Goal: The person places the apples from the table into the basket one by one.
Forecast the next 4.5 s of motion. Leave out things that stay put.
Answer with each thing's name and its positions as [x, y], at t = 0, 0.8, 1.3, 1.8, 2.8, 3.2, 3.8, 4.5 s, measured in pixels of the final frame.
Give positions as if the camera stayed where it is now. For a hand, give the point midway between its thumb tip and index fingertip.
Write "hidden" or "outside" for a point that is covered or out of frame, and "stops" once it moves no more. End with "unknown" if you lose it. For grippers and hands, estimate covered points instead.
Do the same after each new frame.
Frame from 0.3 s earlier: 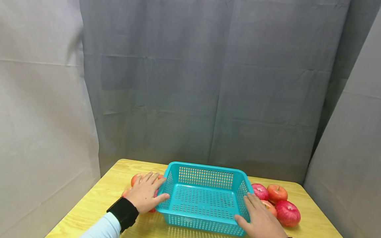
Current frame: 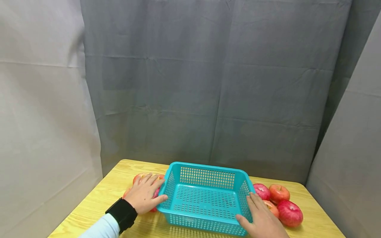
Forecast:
red-orange apple: [132, 197] [132, 197] [132, 197] [132, 197] [134, 198] [134, 199] [138, 192] [158, 176]
left hand: [172, 185] [160, 187] [153, 186] [150, 192] [148, 194] [147, 195] [151, 186] [169, 173]

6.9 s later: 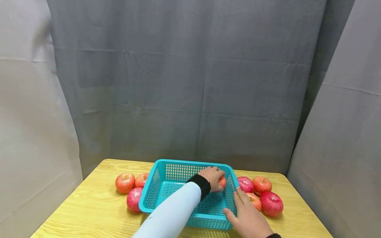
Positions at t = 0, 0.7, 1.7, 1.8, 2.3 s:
left hand: [228, 180] [229, 183] [228, 181] [226, 180] [217, 174]

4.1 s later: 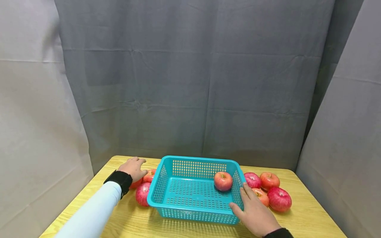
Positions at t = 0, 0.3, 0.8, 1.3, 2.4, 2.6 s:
red-orange apple: [135, 179] [135, 179] [135, 177] [135, 177] [143, 158] [149, 154]
left hand: [153, 165] [148, 168] [147, 172] [148, 173] [155, 155] [161, 153]

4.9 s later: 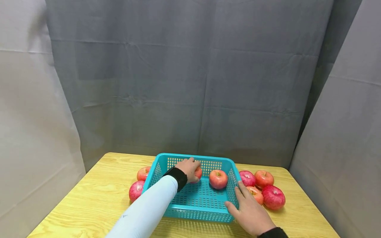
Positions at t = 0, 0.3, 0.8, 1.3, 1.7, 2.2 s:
left hand: [205, 171] [205, 173] [206, 175] [207, 174] [204, 171] [195, 167]

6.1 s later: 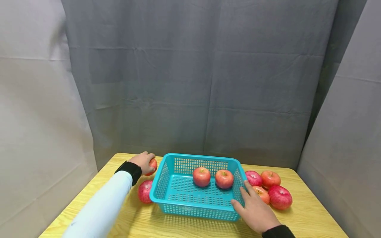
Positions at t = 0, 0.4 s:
red-orange apple: [149, 167] [151, 156]
left hand: [161, 162] [163, 152]

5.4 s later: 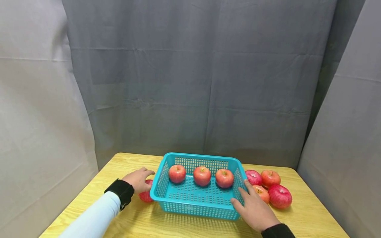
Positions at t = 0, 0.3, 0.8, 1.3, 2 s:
pinkish-red apple: [147, 191] [147, 190] [145, 187] [144, 172] [161, 160]
left hand: [162, 179] [164, 182] [157, 182] [156, 169] [173, 158]

